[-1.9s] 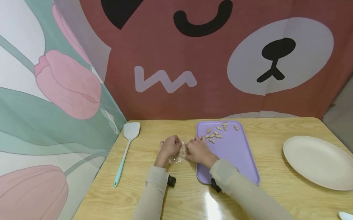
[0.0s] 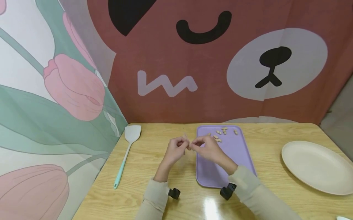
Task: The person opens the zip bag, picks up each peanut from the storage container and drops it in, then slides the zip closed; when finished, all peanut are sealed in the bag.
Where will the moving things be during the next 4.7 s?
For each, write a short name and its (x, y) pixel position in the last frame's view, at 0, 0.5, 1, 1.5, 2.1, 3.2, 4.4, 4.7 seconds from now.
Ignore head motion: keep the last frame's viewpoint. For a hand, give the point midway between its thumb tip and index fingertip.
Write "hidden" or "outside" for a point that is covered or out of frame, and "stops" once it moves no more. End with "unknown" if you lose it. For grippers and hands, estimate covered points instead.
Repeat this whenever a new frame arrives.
clear zip bag: (186, 153) (188, 149) (188, 144) stops
peanut in shell: (219, 141) (219, 141) hidden hidden hidden hidden (202, 129) (192, 133)
left hand: (191, 143) (193, 145) (182, 144) (193, 144) (194, 141) stops
right hand: (191, 146) (192, 144) (199, 144) (198, 146) (199, 144) (218, 138) (204, 131) (194, 135)

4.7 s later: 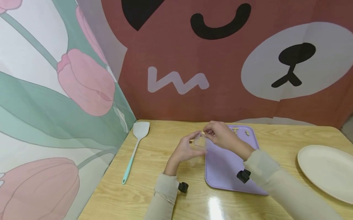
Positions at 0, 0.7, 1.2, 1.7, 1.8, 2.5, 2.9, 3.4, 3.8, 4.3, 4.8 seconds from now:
peanut in shell: hidden hidden hidden hidden hidden (221, 142) (218, 138) (200, 134) (197, 135) (199, 138) hidden
right hand: (205, 134) (201, 139) (203, 136) (219, 139) (221, 142) (222, 144) (221, 139) (203, 135) (199, 136) (199, 137) (210, 128)

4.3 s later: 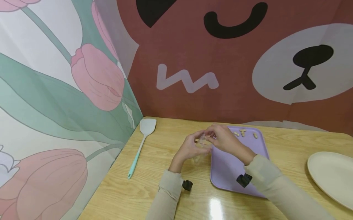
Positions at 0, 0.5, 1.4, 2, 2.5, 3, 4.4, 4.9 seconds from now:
peanut in shell: hidden (228, 140) (226, 139) (227, 138) (213, 131) (206, 135) hidden hidden
right hand: (206, 137) (218, 128) (229, 140) (229, 138) (214, 132) (208, 137) (222, 140) (223, 141)

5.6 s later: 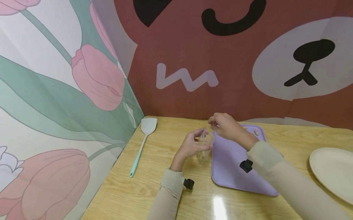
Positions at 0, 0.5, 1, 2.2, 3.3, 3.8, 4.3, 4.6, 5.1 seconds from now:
peanut in shell: (210, 125) (205, 133) (205, 132) hidden hidden hidden hidden hidden hidden
peanut in shell: hidden hidden hidden (233, 133) (210, 128) (206, 132) (206, 133) hidden hidden
right hand: (211, 126) (206, 134) (207, 131) (233, 134) (212, 129) (208, 134) (207, 133) (217, 124) (227, 131)

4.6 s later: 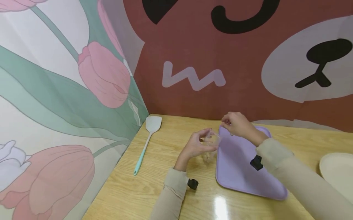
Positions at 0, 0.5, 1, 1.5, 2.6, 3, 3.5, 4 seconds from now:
peanut in shell: (232, 134) (230, 131) (230, 130) (224, 124) (213, 134) hidden hidden hidden
right hand: (223, 124) (233, 132) (233, 133) (225, 124) (212, 134) (219, 131) (257, 129) (265, 134)

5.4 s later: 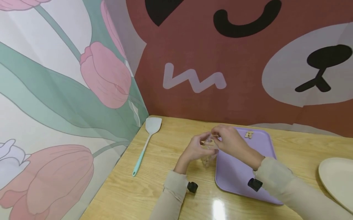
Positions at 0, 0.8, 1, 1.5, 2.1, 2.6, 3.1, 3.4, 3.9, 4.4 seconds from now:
peanut in shell: (250, 136) (250, 136) (250, 136) (250, 136) (250, 135) (250, 135) (232, 127) (218, 129) (211, 136) (208, 141)
right hand: (213, 137) (212, 138) (217, 135) (248, 129) (253, 137) (253, 136) (234, 128) (220, 132) (212, 138) (211, 139)

